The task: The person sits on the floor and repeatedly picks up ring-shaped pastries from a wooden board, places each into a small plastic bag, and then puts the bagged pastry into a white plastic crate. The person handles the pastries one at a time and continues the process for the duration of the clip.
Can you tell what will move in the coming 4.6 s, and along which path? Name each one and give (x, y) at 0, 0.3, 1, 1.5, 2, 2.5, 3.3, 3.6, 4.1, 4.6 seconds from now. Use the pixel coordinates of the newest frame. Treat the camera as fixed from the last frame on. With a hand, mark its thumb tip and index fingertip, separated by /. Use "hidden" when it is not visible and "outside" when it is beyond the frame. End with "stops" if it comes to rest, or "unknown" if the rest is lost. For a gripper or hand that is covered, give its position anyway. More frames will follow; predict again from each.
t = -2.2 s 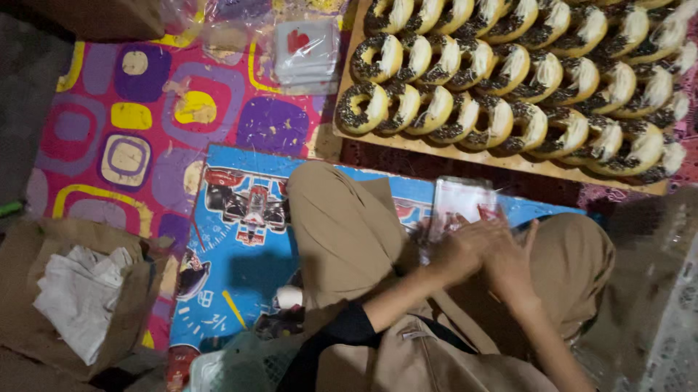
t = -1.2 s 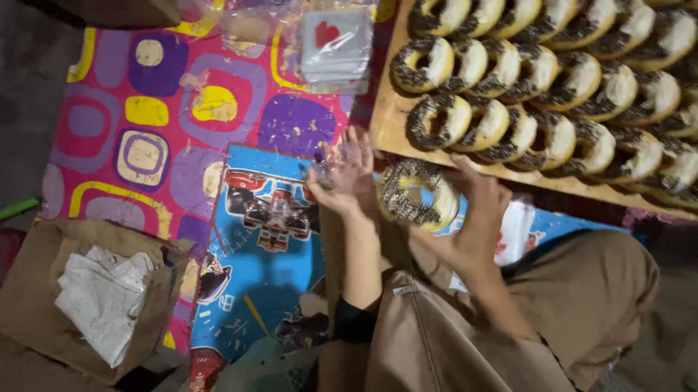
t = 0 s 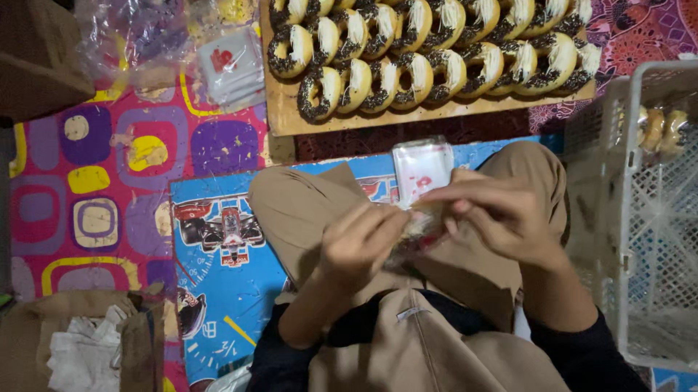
ring pastry with sprinkles and cream: (418, 226) (387, 196) (322, 213) (377, 156) (368, 156) stops
ring pastry with sprinkles and cream: (320, 94) (320, 94) (320, 94) (320, 94) (320, 94) (320, 94) (326, 108) (330, 168) (316, 161) (411, 246)
small clear bag with red logo: (418, 229) (387, 198) (322, 213) (377, 156) (368, 156) stops
small clear bag with red logo: (423, 174) (423, 174) (423, 174) (426, 172) (428, 170) (413, 165) (263, 150) (285, 156) (301, 161) (411, 242)
left hand: (397, 227)/(400, 215) (377, 225)/(376, 213) (302, 220)/(296, 229) (364, 153)/(358, 149) (434, 181)/(435, 171) (443, 202)/(447, 189) (249, 165)/(263, 154) (271, 170)/(279, 146) (322, 170)/(336, 133) (413, 213)/(400, 201)
right hand: (441, 212)/(432, 187) (411, 224)/(399, 211) (346, 210)/(351, 217) (434, 173)/(433, 173) (437, 200)/(434, 189) (417, 192)/(401, 170) (323, 132)/(318, 67) (323, 196)/(335, 125) (358, 195)/(365, 132) (427, 208)/(413, 164)

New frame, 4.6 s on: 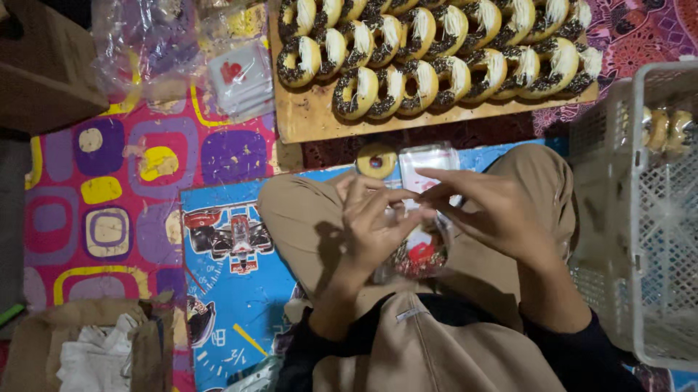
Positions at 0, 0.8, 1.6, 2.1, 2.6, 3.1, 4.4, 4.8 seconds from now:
ring pastry with sprinkles and cream: (418, 248) (399, 224) (378, 207) (337, 229) (317, 211) (376, 158) stops
ring pastry with sprinkles and cream: (356, 94) (356, 94) (356, 94) (356, 94) (356, 94) (356, 94) (351, 116) (332, 171)
small clear bag with red logo: (418, 244) (402, 230) (374, 209) (336, 226) (317, 210) (376, 157) stops
small clear bag with red logo: (430, 169) (430, 169) (430, 169) (430, 169) (430, 169) (425, 180) (284, 150) (319, 163)
left hand: (419, 216)/(406, 205) (400, 238)/(392, 236) (375, 254)/(375, 232) (297, 192)/(304, 195) (295, 225)/(297, 231) (362, 167)/(355, 156) (264, 161)/(282, 149) (311, 174)/(316, 141)
right hand: (433, 211)/(419, 168) (448, 212)/(453, 187) (411, 249)/(404, 227) (386, 210)/(374, 182) (354, 210)/(362, 214) (431, 179)/(430, 167) (352, 142)/(362, 79) (346, 202)/(368, 142)

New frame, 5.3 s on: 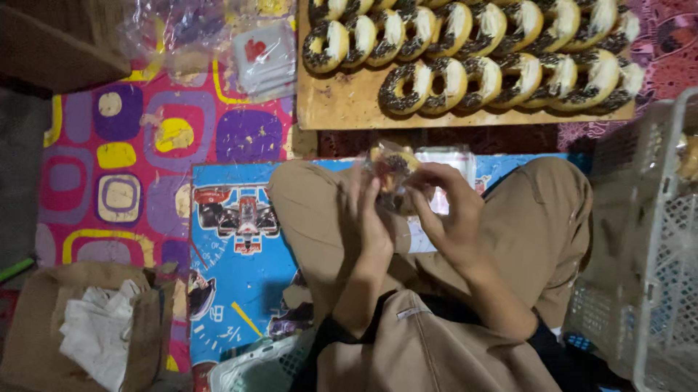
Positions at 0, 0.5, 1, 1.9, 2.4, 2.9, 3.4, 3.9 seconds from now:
ring pastry with sprinkles and cream: (393, 180) (438, 200) (392, 214) (380, 217) (347, 211) (404, 153) (397, 155) (397, 155)
small clear bag with red logo: (390, 180) (454, 207) (412, 227) (381, 210) (347, 209) (405, 151) (397, 155) (397, 155)
small clear bag with red logo: hidden hidden (448, 183) (448, 183) (448, 183) (450, 184) (505, 159) (377, 143)
left hand: (369, 184)/(355, 158) (420, 236)/(425, 227) (381, 245)/(387, 238) (352, 183)/(358, 177) (329, 226)/(327, 228) (394, 170)/(384, 156) (489, 207)/(504, 199) (355, 156)/(362, 143)
right hand: (412, 197)/(419, 168) (455, 228)/(449, 210) (466, 191)/(475, 177) (451, 228)/(433, 192) (369, 223)/(375, 229) (450, 185)/(451, 183) (479, 210)/(485, 189) (387, 203)/(379, 174)

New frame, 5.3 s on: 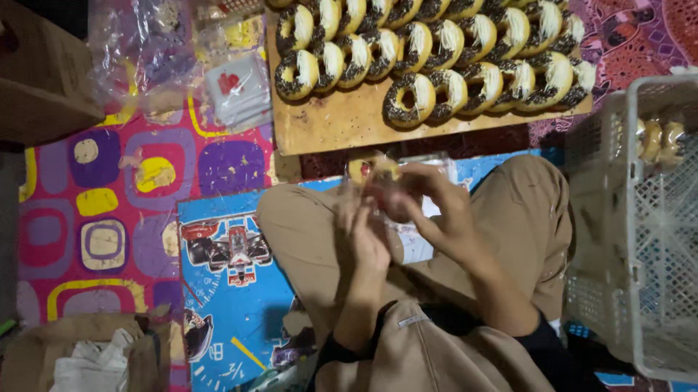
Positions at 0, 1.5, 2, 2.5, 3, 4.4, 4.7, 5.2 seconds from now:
ring pastry with sprinkles and cream: hidden hidden hidden (431, 169) outside hidden hidden hidden
ring pastry with sprinkles and cream: hidden hidden hidden (422, 183) outside hidden hidden hidden
ring pastry with sprinkles and cream: (369, 169) (369, 169) (400, 179) (430, 189) outside hidden hidden hidden
ring pastry with sprinkles and cream: (390, 196) (317, 217) (369, 167) (417, 207) outside hidden hidden hidden
small clear bag with red logo: hidden hidden hidden (431, 169) outside hidden hidden hidden
small clear bag with red logo: hidden hidden hidden (422, 183) outside hidden hidden hidden
small clear bag with red logo: (369, 169) (369, 169) (400, 179) (430, 189) outside hidden hidden hidden
small clear bag with red logo: (387, 196) (318, 213) (370, 161) (444, 196) outside hidden hidden hidden
small clear bag with red logo: hidden (436, 180) (436, 180) (436, 180) (436, 180) (430, 187) (460, 195) (343, 173)
left hand: (366, 202)/(352, 175) (294, 239)/(292, 240) (351, 171)/(343, 171) (415, 192)/(415, 175) (539, 181)/(525, 138) (427, 207)/(410, 191) (461, 200)/(468, 187) (320, 155)/(324, 151)
right hand: (394, 208)/(391, 169) (348, 216)/(351, 224) (373, 172)/(399, 160) (421, 211)/(458, 156) outside (430, 185)/(430, 177) (456, 213)/(453, 205) (410, 160)/(409, 113)

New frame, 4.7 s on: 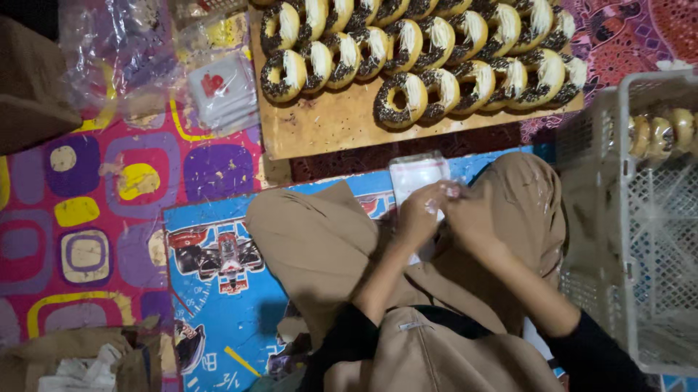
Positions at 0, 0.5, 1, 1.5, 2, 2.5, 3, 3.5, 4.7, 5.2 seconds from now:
ring pastry with sprinkles and cream: (400, 101) (393, 98) (374, 177) (337, 166) (417, 267) (425, 240) (343, 250) (324, 240) (370, 175) (370, 175)
small clear bag with red logo: (447, 196) (330, 177) (317, 168) (333, 167) (416, 263) (424, 242) (345, 247) (324, 240) (370, 175) (370, 175)
left hand: (448, 201)/(455, 188) (306, 159)/(309, 154) (286, 171)/(303, 148) (341, 178)/(355, 158) (413, 232)/(405, 218) (405, 272)/(408, 266) (315, 215)/(317, 214) (308, 246)/(304, 256) (420, 176)/(405, 157) (395, 180)/(389, 173)
right hand: (443, 214)/(440, 206) (396, 163)/(394, 116) (371, 191)/(392, 126) (378, 200)/(379, 151) (435, 228)/(419, 193) (424, 283)/(415, 268) (448, 201)/(435, 169) (365, 228)/(374, 237) (421, 181)/(414, 156) (415, 173)/(409, 163)

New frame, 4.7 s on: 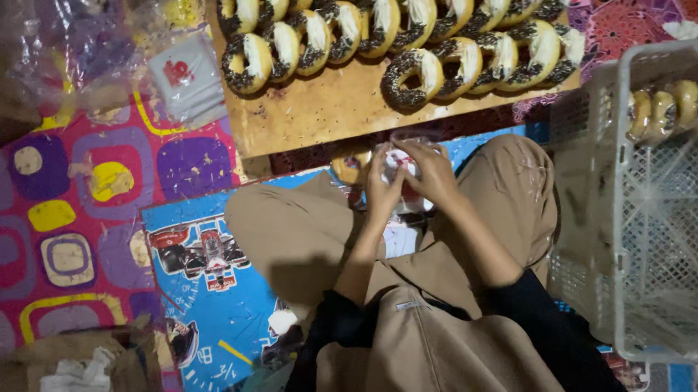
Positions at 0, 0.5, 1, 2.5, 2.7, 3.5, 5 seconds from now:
ring pastry with sprinkles and cream: (412, 78) (412, 78) (412, 78) (402, 87) (377, 172) (370, 231) (299, 221)
small clear bag with red logo: (409, 169) (404, 179) (408, 180) (300, 168) (308, 167) (367, 245) (297, 226)
left hand: (405, 164)/(388, 144) (381, 167)/(374, 158) (378, 192)/(375, 186) (261, 160)/(282, 146) (270, 162)/(293, 146) (343, 222)/(348, 205) (280, 244)/(278, 249)
right hand: (406, 170)/(397, 143) (403, 156)/(397, 145) (391, 154)/(388, 151) (404, 121)/(412, 44) (383, 197)/(408, 129) (393, 264)/(368, 230) (328, 222)/(338, 226)

